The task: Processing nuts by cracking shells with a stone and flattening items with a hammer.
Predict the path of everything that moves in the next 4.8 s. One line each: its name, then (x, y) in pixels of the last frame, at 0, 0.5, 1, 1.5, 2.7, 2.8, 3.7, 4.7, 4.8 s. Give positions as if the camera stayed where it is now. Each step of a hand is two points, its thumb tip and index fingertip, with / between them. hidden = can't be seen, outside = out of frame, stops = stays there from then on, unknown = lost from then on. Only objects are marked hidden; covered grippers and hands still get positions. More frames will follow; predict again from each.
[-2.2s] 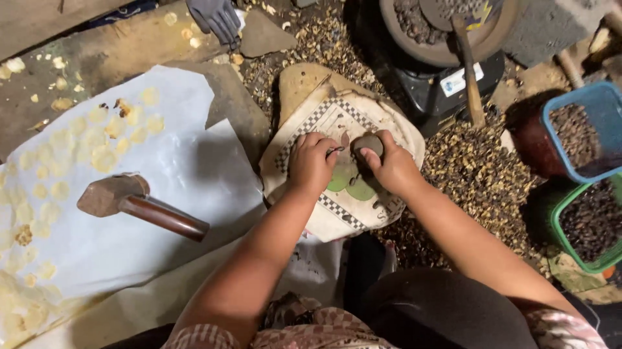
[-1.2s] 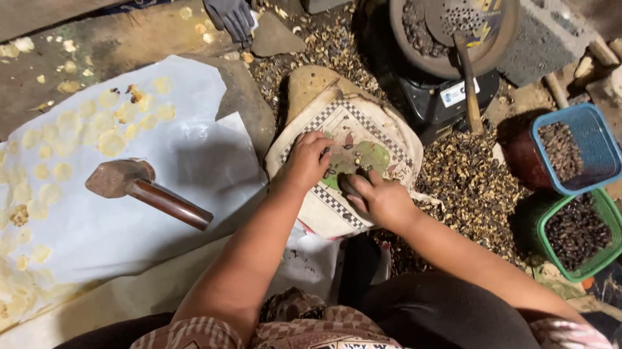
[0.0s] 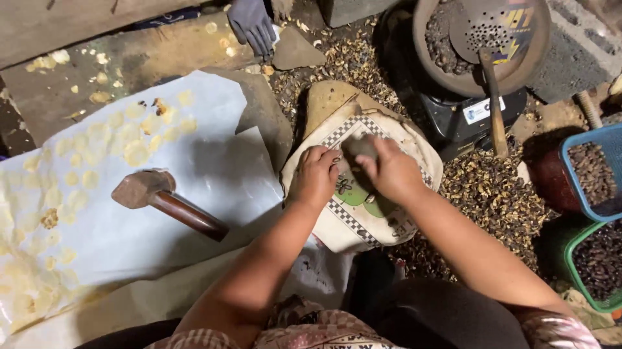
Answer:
round grey stone: (361, 149) (369, 156) (359, 145) (338, 154) (364, 143) (357, 148) (347, 139) (407, 161) (407, 161)
left hand: (336, 169)/(338, 156) (347, 160)/(344, 152) (330, 159)/(330, 154) (315, 159)/(318, 152) (344, 177)/(340, 160) (343, 175)/(342, 165) (325, 144)/(331, 131) (382, 165)/(382, 162) (375, 176)/(370, 155)
right hand: (356, 167)/(362, 144) (366, 169)/(374, 149) (357, 154)/(365, 138) (341, 165)/(344, 140) (366, 152)/(375, 127) (360, 162)/(359, 140) (346, 153)/(347, 128) (406, 170)/(423, 153) (406, 169)/(422, 151)

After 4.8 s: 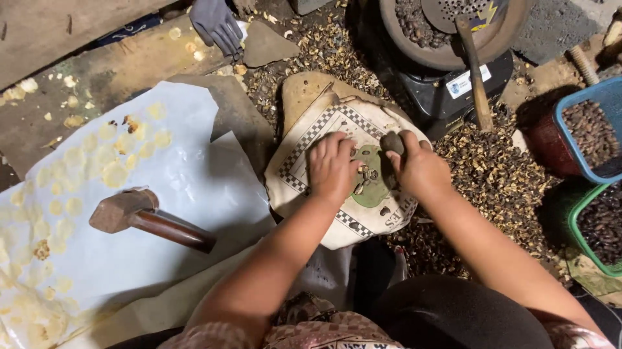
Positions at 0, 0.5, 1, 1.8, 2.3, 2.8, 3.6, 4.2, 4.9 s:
round grey stone: (392, 144) (378, 145) (395, 137) (401, 147) (404, 153) stops
left hand: (359, 164)/(351, 144) (354, 191)/(349, 185) (356, 197)/(352, 189) (349, 259)/(353, 251) (313, 189)/(318, 183) (327, 166)/(330, 159) (325, 197)/(333, 191) (326, 192)/(331, 190) (317, 181)/(335, 182)
right hand: (390, 153)/(405, 132) (376, 148)/(390, 132) (394, 159)/(393, 139) (370, 152)/(358, 148) (364, 167)/(364, 158) (353, 168)/(351, 168) (328, 148)/(329, 140) (343, 142)/(345, 143) (352, 180)/(352, 176)

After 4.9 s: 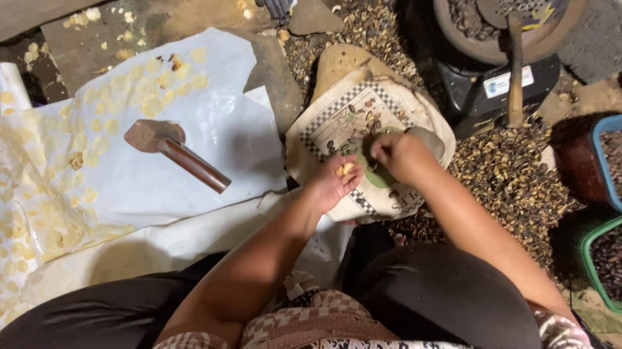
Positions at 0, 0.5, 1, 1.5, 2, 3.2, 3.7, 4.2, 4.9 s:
metal hammer with brown handle: (171, 148) (171, 148) (171, 148) (171, 148) (171, 148) (176, 91) (172, 109) (169, 120) (137, 104)
handful of pale shelled kernels: (344, 170) (339, 173) (331, 170) (347, 168) (8, 149) hidden hidden hidden hidden
left hand: (335, 154)/(352, 159) (341, 152)/(349, 163) (337, 152)/(352, 144) (345, 153)/(353, 150) outside/(17, 102) (159, 114)/(161, 108) (135, 130)/(134, 116) (101, 134)/(94, 118) (135, 137)/(132, 135)
right hand: (369, 156)/(370, 152) (381, 163)/(378, 152) (368, 170)/(372, 164) (404, 154)/(401, 132) (184, 173)/(190, 138) (162, 99)/(177, 85) (161, 115)/(181, 107) (160, 128)/(177, 108) (124, 119)/(148, 108)

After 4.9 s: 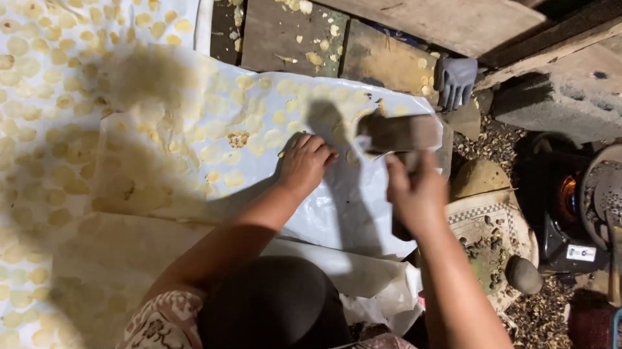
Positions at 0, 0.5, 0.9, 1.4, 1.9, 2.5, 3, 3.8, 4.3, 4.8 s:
metal hammer with brown handle: (405, 153) (356, 155) (351, 146) (336, 139) (392, 137) (354, 136) (305, 152) (333, 186) stops
perforated ladle with wooden handle: (614, 233) hidden hidden hidden hidden hidden hidden hidden outside outside
left hand: (333, 156)/(331, 153) (300, 162)/(301, 157) (308, 140)/(306, 136) (292, 152)/(288, 133) (305, 150)/(304, 125) (287, 151)/(281, 132) (255, 151)/(248, 129) (262, 128)/(252, 105) unknown
right hand: (389, 160)/(406, 159) (348, 163)/(367, 159) (341, 154)/(355, 153) (329, 141)/(350, 133) (370, 148)/(364, 154) (335, 152)/(346, 148) (300, 163)/(321, 152) (355, 205)/(367, 184) (609, 260)/(621, 268) outside

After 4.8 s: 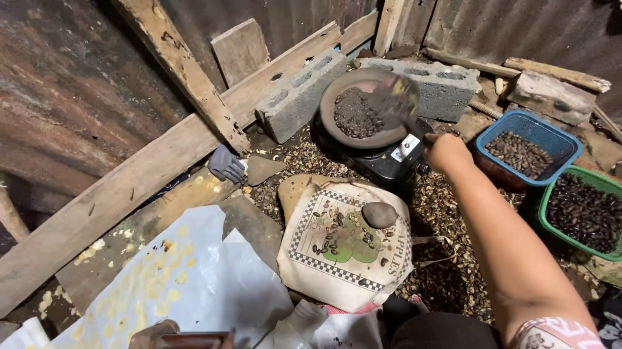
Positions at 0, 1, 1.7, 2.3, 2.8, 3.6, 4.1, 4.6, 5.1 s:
round grey stone: (379, 214) (379, 214) (375, 216) (372, 217) (356, 228) (356, 229) (354, 228) (380, 259) (360, 220)
perforated ladle with wooden handle: (406, 116) (391, 106) (373, 133) stops
left hand: (239, 344)/(246, 331) outside/(252, 324) (296, 264)/(304, 246) (335, 251)/(335, 241) (343, 246)/(335, 239) (333, 247)/(327, 237) (323, 249)/(324, 239) (325, 247)/(325, 238) (323, 246)/(318, 235)
right hand: (429, 147)/(425, 132) (414, 148)/(415, 133) (356, 203)/(348, 195) (366, 228)/(361, 207) (353, 242)/(349, 219) (346, 243)/(347, 222) (345, 232)/(353, 215) (372, 266)/(368, 246) (355, 230)/(353, 210)

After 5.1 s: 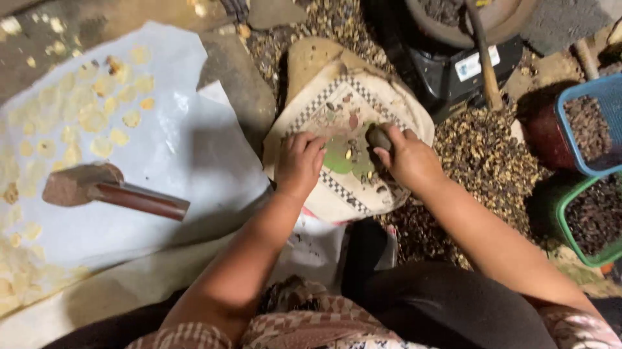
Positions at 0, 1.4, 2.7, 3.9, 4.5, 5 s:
round grey stone: (379, 139) (349, 143) (332, 138) (335, 89) (326, 112) (369, 118)
left hand: (326, 153)/(326, 138) (322, 148)/(321, 140) (302, 152)/(301, 140) (319, 164)/(300, 133) (306, 127)/(303, 99) (305, 127)/(311, 119)
right hand: (375, 150)/(384, 125) (347, 156)/(355, 133) (326, 150)/(335, 123) (323, 109)/(337, 90) (326, 118)/(340, 107) (370, 156)/(373, 116)

